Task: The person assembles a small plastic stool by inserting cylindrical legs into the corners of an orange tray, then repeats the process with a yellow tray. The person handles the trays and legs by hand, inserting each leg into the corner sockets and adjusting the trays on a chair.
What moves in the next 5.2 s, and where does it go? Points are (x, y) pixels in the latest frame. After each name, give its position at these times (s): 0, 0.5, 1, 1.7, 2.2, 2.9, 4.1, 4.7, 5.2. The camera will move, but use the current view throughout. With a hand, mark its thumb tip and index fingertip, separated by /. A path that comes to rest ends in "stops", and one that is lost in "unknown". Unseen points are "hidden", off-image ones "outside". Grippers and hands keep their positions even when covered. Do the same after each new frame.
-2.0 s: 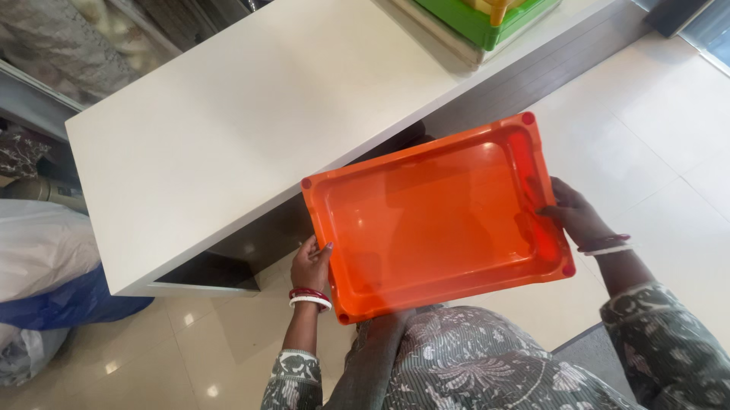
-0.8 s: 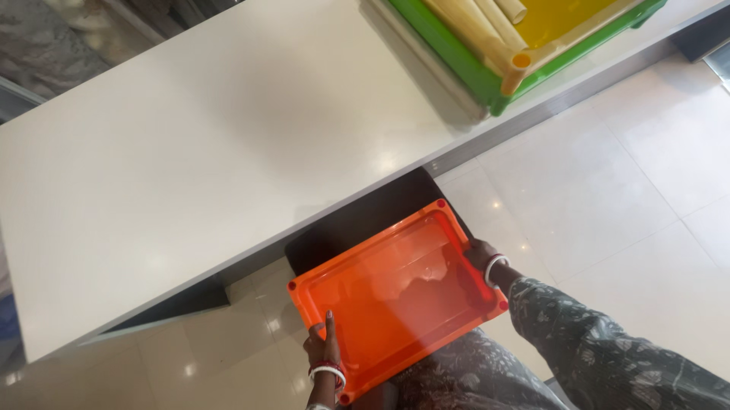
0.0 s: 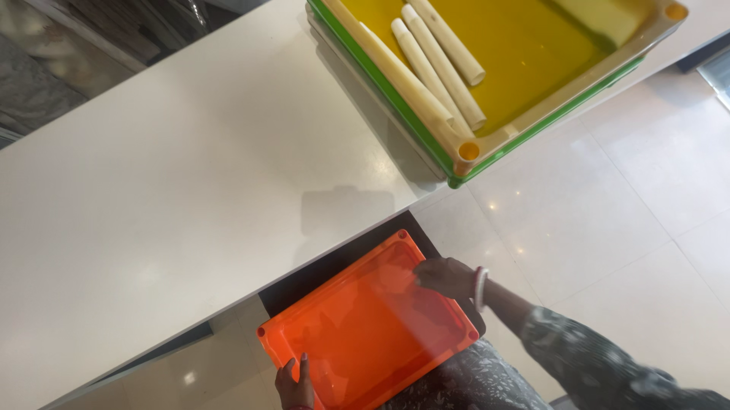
orange plastic tray: (365, 326) (363, 387) stops
cream cylindrical leg: (447, 40) (412, 83) (417, 178) (425, 320) (422, 317) (416, 305) (401, 305) (405, 303) (389, 305)
left hand: (306, 349)/(292, 355) (380, 381)/(367, 368) outside/(382, 389) (427, 338)/(426, 324) (432, 339)/(422, 323) (422, 323)/(408, 313) (427, 321)/(412, 301) (430, 318)/(422, 296) (431, 316)/(427, 290)
right hand: (421, 281)/(422, 270) (442, 116)/(446, 91) unknown

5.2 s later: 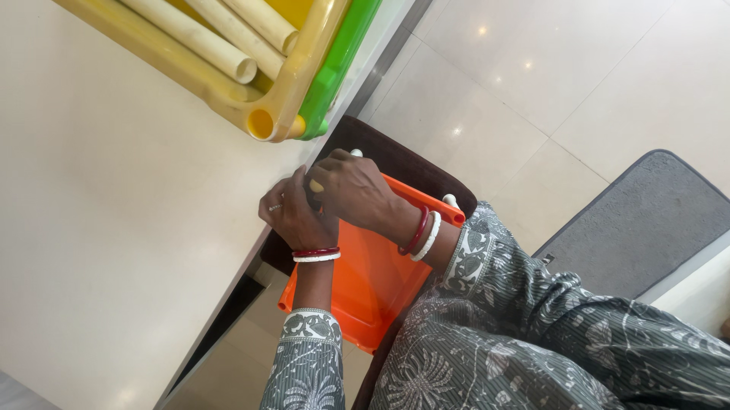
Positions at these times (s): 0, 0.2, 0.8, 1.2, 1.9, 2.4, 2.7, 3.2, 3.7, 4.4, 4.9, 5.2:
cream cylindrical leg: (319, 184) (317, 180) (293, 218) stops
cream cylindrical leg: (266, 22) (266, 22) (266, 22) outside (377, 275) (427, 264) (424, 267) (420, 281) (405, 287) (407, 297) (403, 305) (402, 309)
left hand: (328, 184)/(302, 164) (323, 185)/(301, 159) (296, 219)/(269, 207) (302, 243)/(262, 227) (356, 338)/(335, 350) (438, 304)/(415, 282) (470, 308)/(422, 274) (472, 307)/(428, 274) (455, 295)/(407, 269) (414, 272)/(410, 269) (413, 265)/(413, 261) (415, 265)/(415, 258)
right hand: (321, 199)/(325, 191) (318, 193)/(323, 185) (258, 49)/(267, 36) (181, 22)/outside (347, 387)/(338, 388) (418, 302)/(421, 293) (431, 293)/(429, 287) (438, 294)/(433, 288) (421, 279)/(417, 276) (423, 266)/(425, 261) (426, 263)/(429, 258) (427, 253)/(435, 250)

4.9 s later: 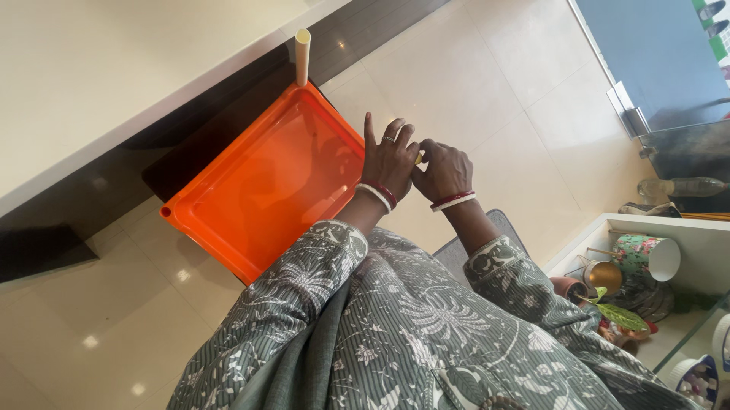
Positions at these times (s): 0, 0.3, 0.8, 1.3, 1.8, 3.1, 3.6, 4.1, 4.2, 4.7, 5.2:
orange plastic tray: (271, 184) (271, 184) (271, 184) (304, 161) (315, 141) (330, 181) stops
cream cylindrical leg: (416, 158) (417, 159) (410, 153) (458, 180) stops
cream cylindrical leg: hidden hidden hidden hidden hidden hidden outside outside outside (338, 163) (244, 196)
left hand: (409, 156)/(411, 154) (408, 159)/(413, 152) (370, 201)/(364, 178) (290, 246)/(258, 236) (302, 248)/(283, 247) outside outside outside outside (339, 140)/(323, 116) (330, 196)/(279, 150)
right hand: (418, 163)/(424, 159) (419, 159)/(427, 159) (414, 154)/(428, 142) (388, 185)/(396, 174) (378, 178)/(371, 183) outside outside outside outside (328, 170)/(328, 135) (290, 166)/(285, 153)

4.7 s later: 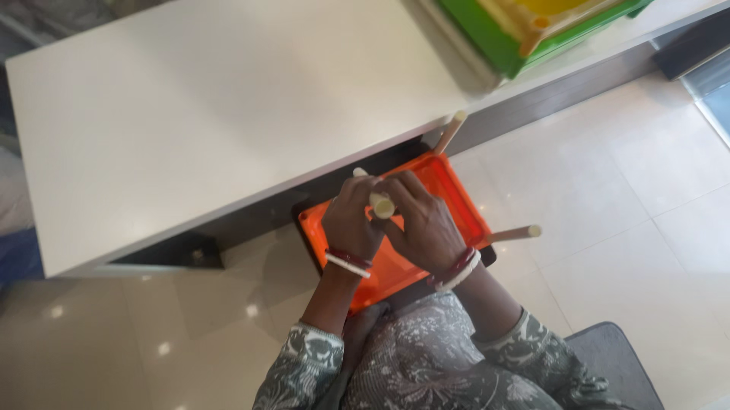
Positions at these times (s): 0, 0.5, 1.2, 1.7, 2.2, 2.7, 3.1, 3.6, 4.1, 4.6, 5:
cream cylindrical leg: (374, 196) (324, 226) (317, 228) (310, 208) (307, 208) (309, 202) (270, 210) stops
cream cylindrical leg: hidden hidden hidden hidden hidden hidden hidden hidden outside outside (474, 97)
left hand: (389, 198)/(379, 180) (383, 249)/(348, 207) (375, 250)/(336, 214) (344, 218)/(326, 193) (335, 217)/(315, 181) (335, 217)/(317, 179) (378, 221)/(358, 184) (435, 164)/(425, 119) (488, 28)/outside (522, 22)/outside (453, 161)/(473, 126)
right hand: (377, 214)/(378, 190) (354, 219)/(352, 208) (343, 224)/(340, 216) (329, 206)/(328, 190) (329, 207)/(333, 196) (328, 206)/(328, 193) (440, 105)/(444, 105) (507, 27)/(505, 21) (491, 23)/(493, 37) (527, 16)/(541, 4) (449, 159)/(468, 136)

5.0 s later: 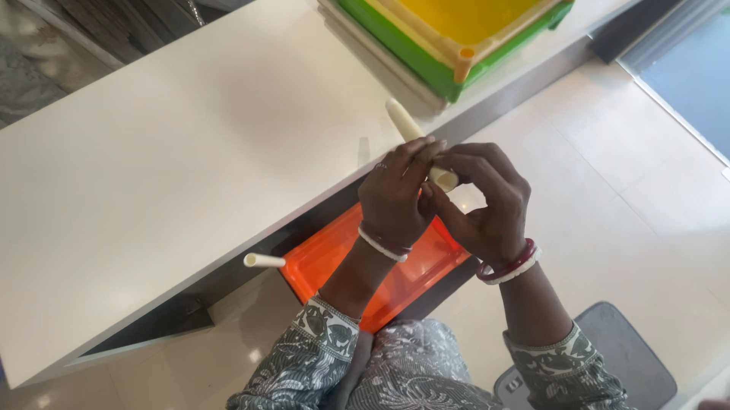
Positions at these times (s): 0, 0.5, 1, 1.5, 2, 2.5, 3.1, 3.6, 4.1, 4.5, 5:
cream cylindrical leg: (420, 143) (416, 312) (398, 332) (393, 329) (396, 326) (396, 322) (398, 317) (400, 316) (400, 310) (398, 315) (300, 360)
left hand: (431, 180)/(440, 143) (413, 333)/(406, 312) (422, 365)/(410, 327) (417, 360)/(402, 320) (412, 354)/(385, 312) (400, 348)/(383, 308) (401, 344)/(385, 306) (404, 346)/(386, 306) (407, 344)/(387, 302) (404, 342)/(389, 302) (398, 339)/(391, 308)
right hand: (425, 184)/(436, 158) (401, 335)/(401, 315) (406, 358)/(403, 344) (399, 354)/(396, 338) (395, 350)/(388, 333) (391, 340)/(386, 323) (395, 331)/(399, 321) (398, 327)/(400, 317) (399, 321)/(405, 314) (396, 330)/(400, 321) (386, 344)/(381, 325)

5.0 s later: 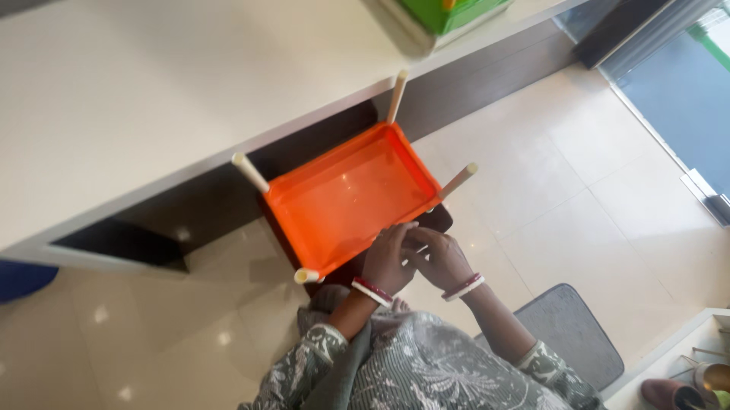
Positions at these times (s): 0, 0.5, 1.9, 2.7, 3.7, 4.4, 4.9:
yellow plastic tray: hidden outside outside (440, 36) (382, 142) stops
left hand: (414, 257)/(415, 226) (425, 189)/(421, 157) outside (257, 69)/(237, 61) (308, 240)/(303, 236) (314, 244)/(308, 247) (314, 244)/(306, 244)
right hand: (406, 254)/(403, 239) (435, 192)/(440, 169) outside (544, 112)/(527, 92) (467, 114)/(459, 103) (463, 118)/(459, 108) (463, 118)/(459, 110)

